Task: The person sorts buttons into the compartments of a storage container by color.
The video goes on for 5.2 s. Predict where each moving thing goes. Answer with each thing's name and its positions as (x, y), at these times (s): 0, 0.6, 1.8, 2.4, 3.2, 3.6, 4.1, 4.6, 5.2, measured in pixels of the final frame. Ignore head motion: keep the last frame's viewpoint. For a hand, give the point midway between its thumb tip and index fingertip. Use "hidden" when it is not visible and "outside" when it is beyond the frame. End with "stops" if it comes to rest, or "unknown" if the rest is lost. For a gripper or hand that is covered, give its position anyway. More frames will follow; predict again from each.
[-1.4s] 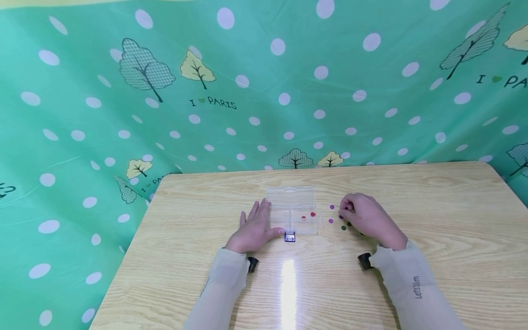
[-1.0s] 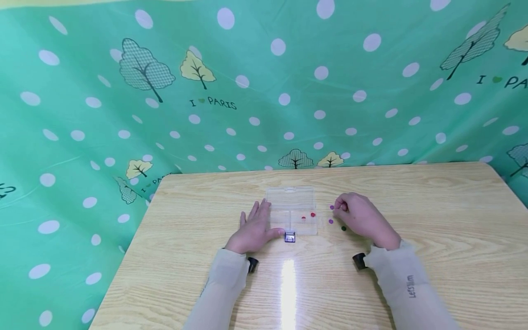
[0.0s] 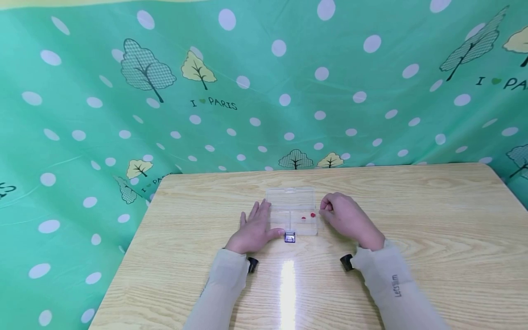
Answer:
right hand: (321, 212) (310, 214) (299, 214) (294, 214) (292, 215) unknown

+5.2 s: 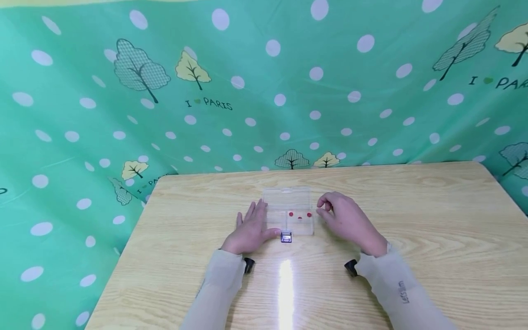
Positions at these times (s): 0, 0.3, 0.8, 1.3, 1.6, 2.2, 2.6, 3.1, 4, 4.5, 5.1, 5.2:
right hand: (317, 211) (327, 211) (344, 215) (349, 221) (352, 224) (357, 230) stops

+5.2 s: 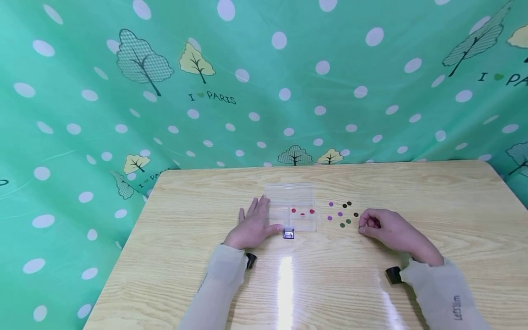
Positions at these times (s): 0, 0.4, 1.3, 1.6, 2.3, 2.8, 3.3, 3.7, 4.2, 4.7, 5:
green button: (360, 228) (356, 224) (335, 217) (329, 216) (314, 216) (312, 217) (311, 219) (313, 223) stops
right hand: (360, 231) (354, 227) (335, 220) (328, 219) (314, 218) (311, 220) (310, 221) (311, 220) (322, 214) (330, 212) (335, 211)

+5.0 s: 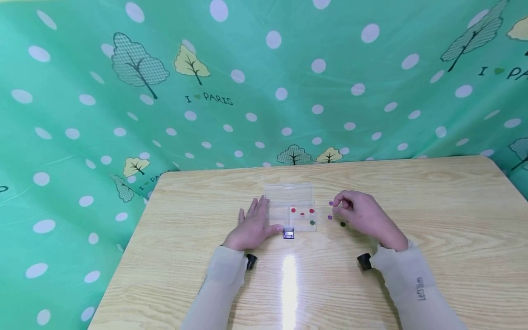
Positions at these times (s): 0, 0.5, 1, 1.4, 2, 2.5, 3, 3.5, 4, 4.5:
right hand: (334, 210) (339, 213) (346, 216) (346, 222) stops

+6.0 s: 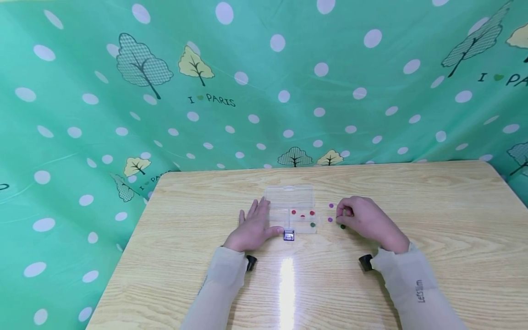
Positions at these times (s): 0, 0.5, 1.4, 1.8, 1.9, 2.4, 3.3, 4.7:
green button: (337, 217) (334, 218) (322, 218) (317, 219) (316, 219) (311, 220) (303, 221) (302, 226)
right hand: (337, 220) (332, 222) (321, 222) (316, 222) (314, 222) (310, 222) (301, 224) (300, 227)

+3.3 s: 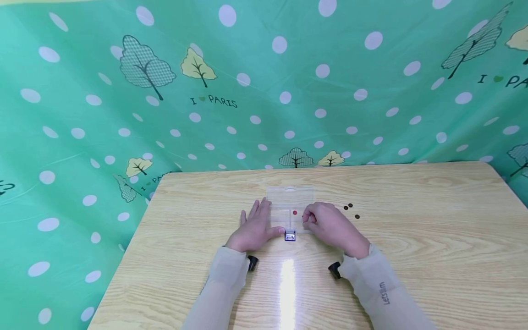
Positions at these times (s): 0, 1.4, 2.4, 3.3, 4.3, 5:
right hand: (302, 225) (301, 228) (304, 223) (318, 219) (332, 216) (338, 221)

